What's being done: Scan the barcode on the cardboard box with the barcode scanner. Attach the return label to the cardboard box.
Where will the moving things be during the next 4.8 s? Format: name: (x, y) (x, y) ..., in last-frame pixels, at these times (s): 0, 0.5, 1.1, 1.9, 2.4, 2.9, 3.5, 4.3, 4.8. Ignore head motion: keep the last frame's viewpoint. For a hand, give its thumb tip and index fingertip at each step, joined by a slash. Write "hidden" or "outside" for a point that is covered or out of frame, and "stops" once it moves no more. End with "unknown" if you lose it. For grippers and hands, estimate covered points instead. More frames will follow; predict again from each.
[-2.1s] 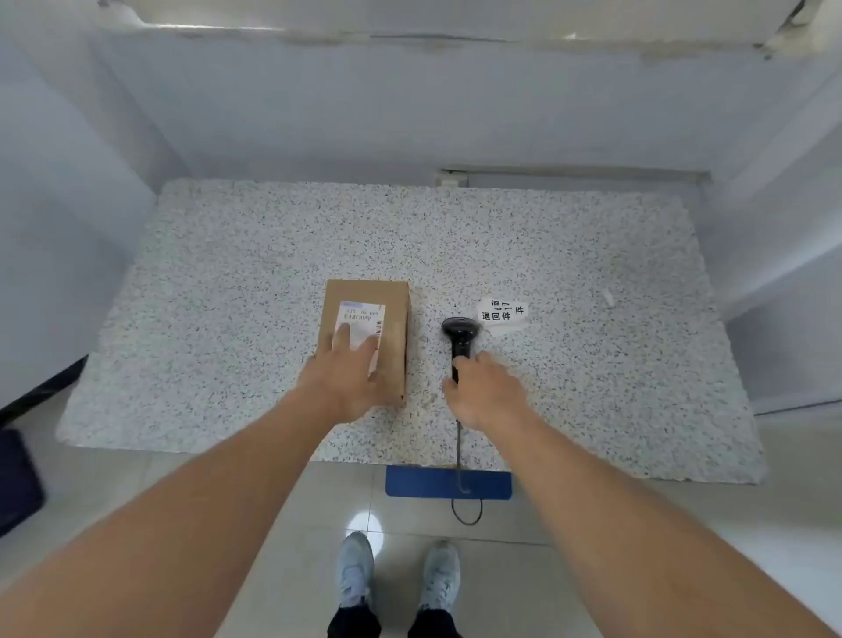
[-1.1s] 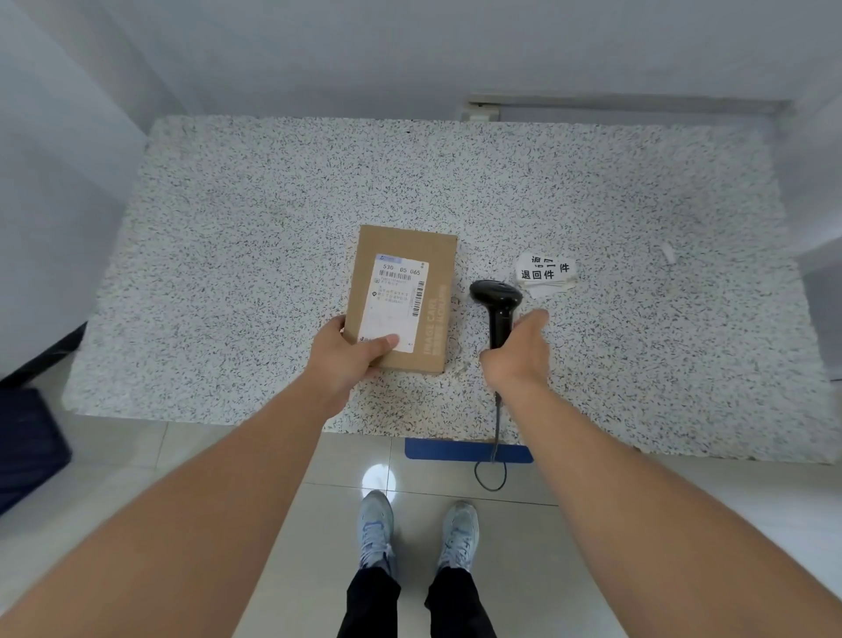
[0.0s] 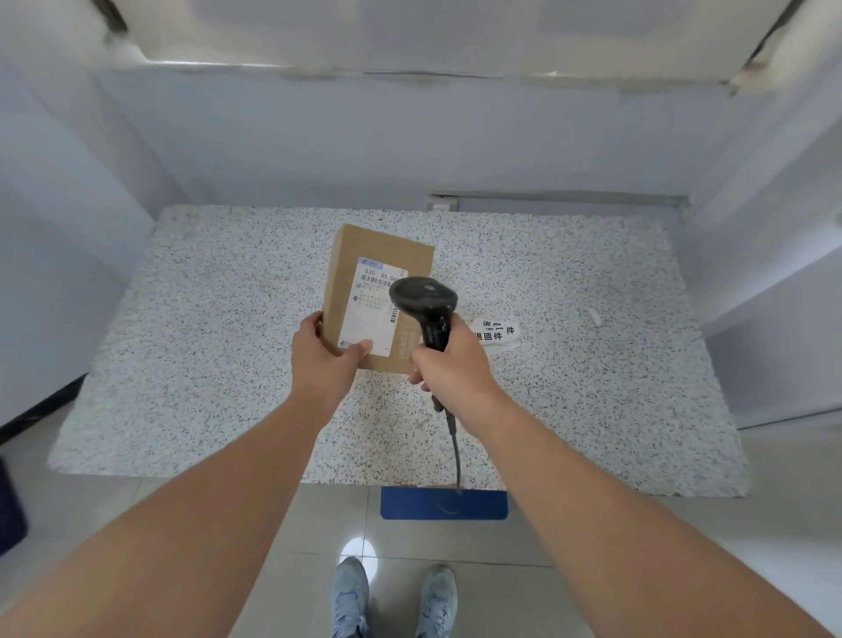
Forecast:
brown cardboard box: (378, 299) (382, 281) (388, 276) (398, 323) (400, 325) (400, 325) (398, 330) stops
black barcode scanner: (433, 325) (434, 316) (443, 310) (476, 368) (474, 383) (473, 392) (472, 406) stops
left hand: (368, 343)/(329, 315) (375, 327)/(332, 299) (383, 321)/(340, 295) (393, 362)/(355, 342) (394, 364)/(359, 343) (395, 360)/(362, 343) (394, 360)/(373, 353) (446, 312)/(455, 292) (463, 309)/(465, 306)
right hand: (416, 352)/(415, 329) (417, 348)/(416, 327) (422, 340)/(425, 316) (466, 378)/(480, 374) (464, 390)/(481, 389) (456, 395)/(471, 401) (485, 340)/(488, 342) (462, 332)/(478, 325) (486, 313)/(484, 318)

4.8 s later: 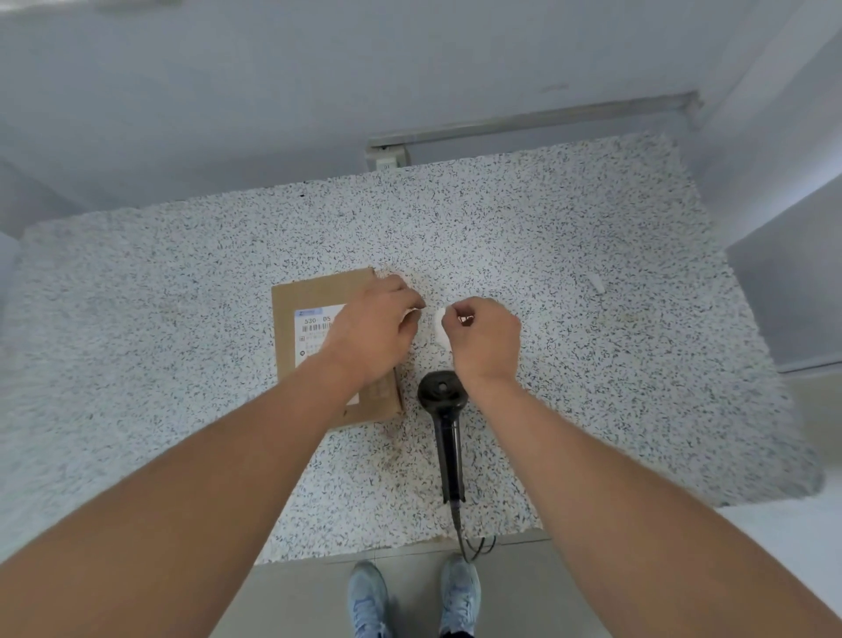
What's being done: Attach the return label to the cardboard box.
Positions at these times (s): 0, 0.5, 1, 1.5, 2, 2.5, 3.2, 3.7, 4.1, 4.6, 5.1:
white return label: (454, 321) (432, 304) (425, 310) (388, 347) (373, 379) (348, 392) (309, 405) (308, 398) (288, 379) (284, 361) (284, 346)
white label backing paper: hidden hidden hidden hidden hidden (327, 355) (250, 386) (277, 438) stops
left hand: (414, 312)/(419, 305) (419, 294)/(416, 310) (399, 312)/(404, 311) (368, 342)/(366, 349) (349, 375)/(343, 381) (277, 397)/(272, 411) (193, 431)/(207, 435) (204, 402)/(216, 408) (261, 380)/(275, 386) (259, 362)/(278, 368) (243, 342)/(251, 354)
right hand: (449, 309)/(447, 315) (428, 314)/(427, 302) (408, 325)/(413, 302) (387, 345)/(382, 345) (370, 381)/(363, 392) (369, 391)/(359, 414) (325, 395)/(315, 420) (321, 389)/(309, 413) (301, 379)/(302, 399) (277, 372)/(283, 367) (319, 333)/(342, 321)

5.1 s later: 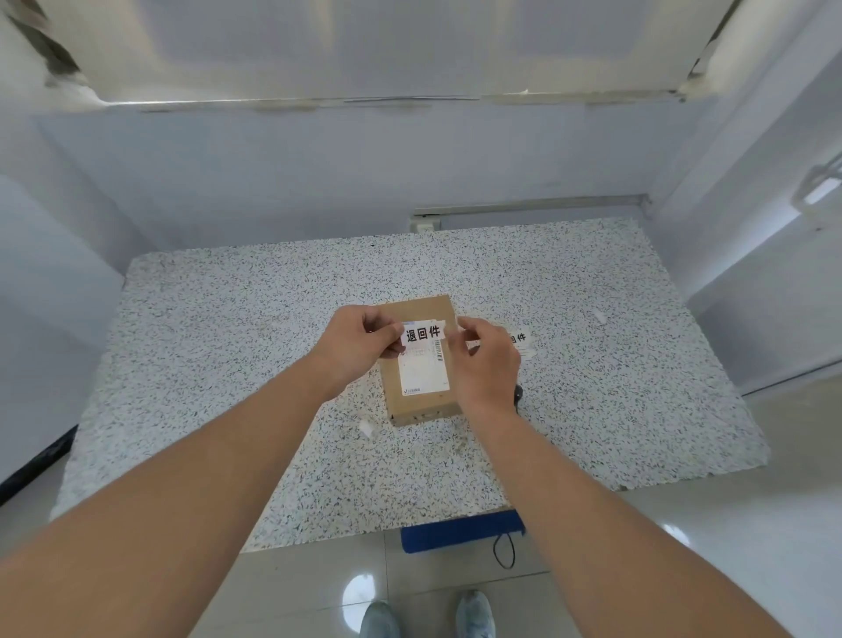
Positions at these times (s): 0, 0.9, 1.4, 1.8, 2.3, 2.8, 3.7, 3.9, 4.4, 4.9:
white return label: (424, 333) (410, 308) stops
left hand: (397, 329)/(399, 339) (384, 299)/(381, 309) (391, 301)/(387, 308) (391, 305)/(388, 305) (395, 311)/(393, 307) (388, 306)/(383, 308) (388, 312)/(384, 317) (387, 330)/(385, 315) (393, 343)/(390, 317) (394, 352)/(381, 317)
right hand: (453, 323)/(460, 319) (431, 300)/(427, 302) (430, 301)/(427, 303) (429, 303)/(428, 307) (430, 306)/(431, 307) (428, 307)/(431, 303) (435, 327)/(434, 305) (437, 327)/(436, 305) (437, 336)/(433, 312) (443, 339)/(446, 320)

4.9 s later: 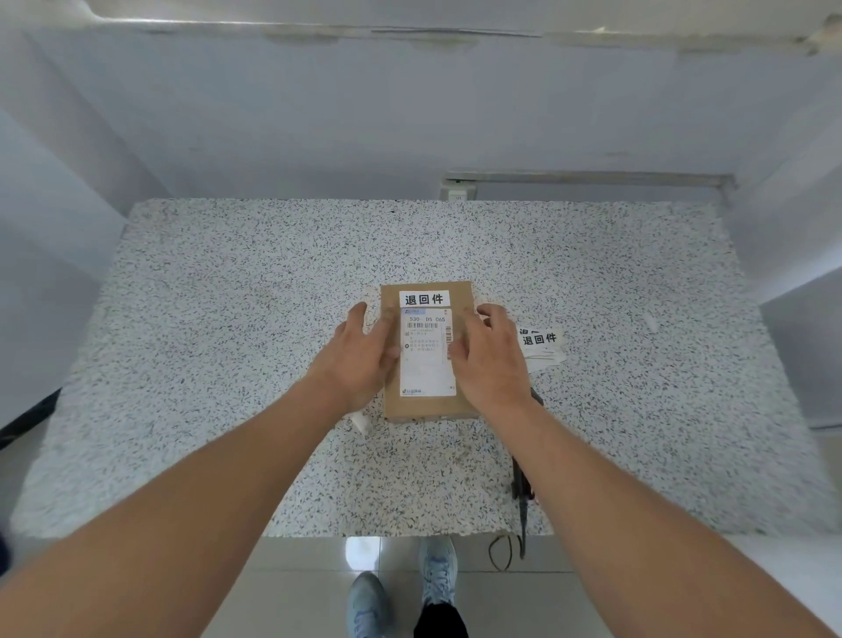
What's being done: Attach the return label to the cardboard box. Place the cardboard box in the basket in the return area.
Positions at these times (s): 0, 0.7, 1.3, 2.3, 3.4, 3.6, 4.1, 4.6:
brown cardboard box: (429, 349) (425, 354) (360, 306) hidden hidden hidden hidden hidden
white return label: (425, 299) (420, 304) (359, 226) hidden hidden hidden hidden hidden
left hand: (397, 345)/(386, 301) (413, 390)/(395, 334) (334, 353)/(314, 274) unknown
right hand: (456, 335)/(463, 312) (443, 375)/(466, 331) (376, 354)/(428, 281) unknown

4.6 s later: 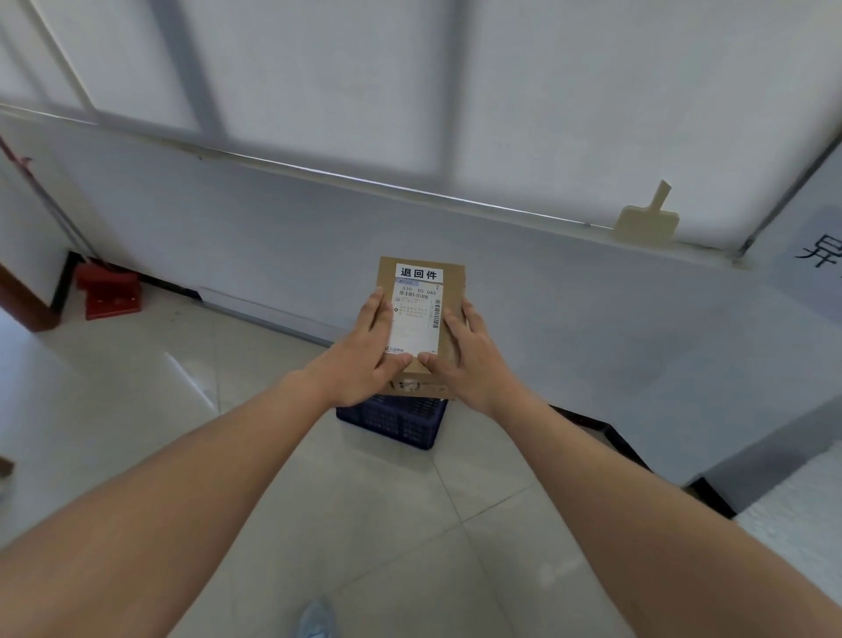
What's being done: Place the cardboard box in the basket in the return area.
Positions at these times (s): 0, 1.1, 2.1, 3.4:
brown cardboard box: (418, 324) (362, 277) (352, 318) (374, 372)
white return label: (418, 274) (368, 250) (361, 300) (378, 357)
left hand: (410, 354)/(389, 295) (347, 293)/(348, 263) (335, 328)/(350, 310) (361, 384)/(368, 364)
right hand: (421, 354)/(441, 303) (358, 288)/(382, 271) (344, 330)/(366, 316) (372, 387)/(384, 368)

